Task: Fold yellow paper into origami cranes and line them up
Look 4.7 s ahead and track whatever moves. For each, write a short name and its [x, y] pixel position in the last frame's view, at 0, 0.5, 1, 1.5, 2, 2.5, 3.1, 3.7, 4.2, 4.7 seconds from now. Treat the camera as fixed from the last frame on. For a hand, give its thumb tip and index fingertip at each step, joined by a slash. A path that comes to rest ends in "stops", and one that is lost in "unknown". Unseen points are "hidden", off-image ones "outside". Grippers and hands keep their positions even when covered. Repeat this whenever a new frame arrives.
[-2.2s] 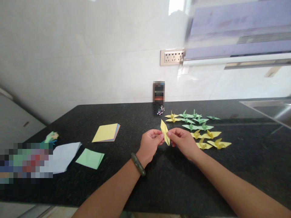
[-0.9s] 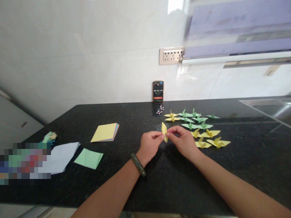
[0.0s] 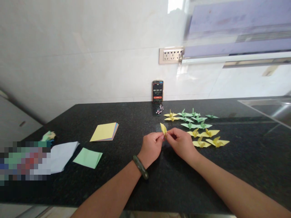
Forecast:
left hand: [164, 136]/[167, 140] [162, 136]/[166, 139] [162, 136]/[165, 139] [161, 135]/[164, 138] [163, 135]/[166, 136] [163, 135]/[166, 137] [165, 134]/[167, 131] [163, 133]/[163, 135] [168, 135]/[166, 134] [167, 134]/[165, 140]

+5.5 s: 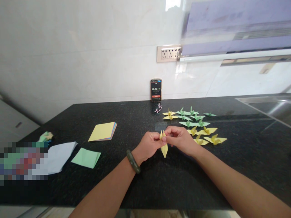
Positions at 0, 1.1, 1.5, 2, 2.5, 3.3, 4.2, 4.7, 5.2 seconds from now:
partly folded yellow paper crane: [164, 144] [162, 140] [163, 141] [164, 141] [164, 141] [161, 134] [153, 127] [160, 133] [162, 133]
left hand: [170, 141]/[169, 146] [168, 136]/[168, 143] [168, 139]/[169, 143] [169, 138]/[166, 144] [168, 139]/[166, 144] [165, 133]/[164, 137] [154, 126]/[150, 133] [161, 129]/[160, 133] [163, 131]/[163, 134]
right hand: [162, 140]/[165, 139] [163, 136]/[168, 136] [165, 135]/[172, 138] [172, 121]/[171, 127] [163, 136]/[168, 138] [164, 136]/[166, 140] [163, 140]/[164, 144] [163, 135]/[166, 140] [164, 133]/[166, 139]

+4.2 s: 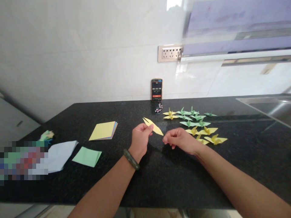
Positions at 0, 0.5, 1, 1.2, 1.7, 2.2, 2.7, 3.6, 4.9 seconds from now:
partly folded yellow paper crane: [153, 127] [160, 133] [162, 132] [161, 133] [161, 134] [161, 135] [164, 137] [163, 135] [159, 135]
left hand: [154, 125]/[151, 132] [161, 129]/[161, 133] [164, 130]/[163, 133] [163, 130]/[162, 134] [162, 130]/[162, 134] [163, 132]/[162, 134] [163, 131]/[164, 134] [165, 132]/[164, 135] [158, 127]/[159, 132]
right hand: [163, 140]/[164, 144] [163, 135]/[166, 140] [165, 133]/[167, 139] [164, 133]/[166, 138] [164, 134]/[165, 137] [166, 137]/[160, 137] [165, 134]/[165, 138] [163, 134]/[163, 133] [168, 133]/[162, 132]

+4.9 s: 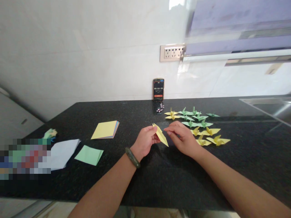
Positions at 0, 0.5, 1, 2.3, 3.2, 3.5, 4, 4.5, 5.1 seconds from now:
partly folded yellow paper crane: [161, 135] [161, 134] [163, 135] [163, 133] [165, 129] [167, 130] [166, 128] stops
left hand: [160, 127]/[160, 132] [164, 130]/[163, 137] [164, 131]/[163, 138] [166, 131]/[165, 139] [166, 132]/[164, 134] [165, 134]/[164, 137] [164, 133]/[164, 137] [166, 133]/[165, 135] [164, 134]/[165, 135]
right hand: [169, 133]/[164, 132] [165, 139]/[161, 141] [166, 140]/[163, 139] [163, 136]/[168, 137] [166, 131]/[168, 137] [165, 132]/[169, 137] [165, 132]/[169, 136] [167, 132]/[171, 127] [166, 134]/[169, 130]

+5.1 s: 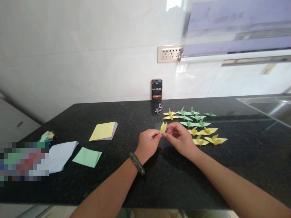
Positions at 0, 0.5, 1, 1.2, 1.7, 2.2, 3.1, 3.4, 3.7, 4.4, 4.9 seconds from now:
left hand: [163, 134]/[164, 135] [167, 134]/[166, 136] [169, 137]/[167, 135] [164, 132]/[163, 135] stops
right hand: [164, 134]/[167, 130] [166, 135]/[167, 138] [165, 130]/[169, 135] [166, 129]/[167, 137] [164, 133]/[163, 134] [166, 134]/[168, 137] [167, 132]/[166, 135] [167, 132]/[166, 135] [167, 132]/[166, 135] [167, 132]/[167, 133] [165, 134]/[166, 136]

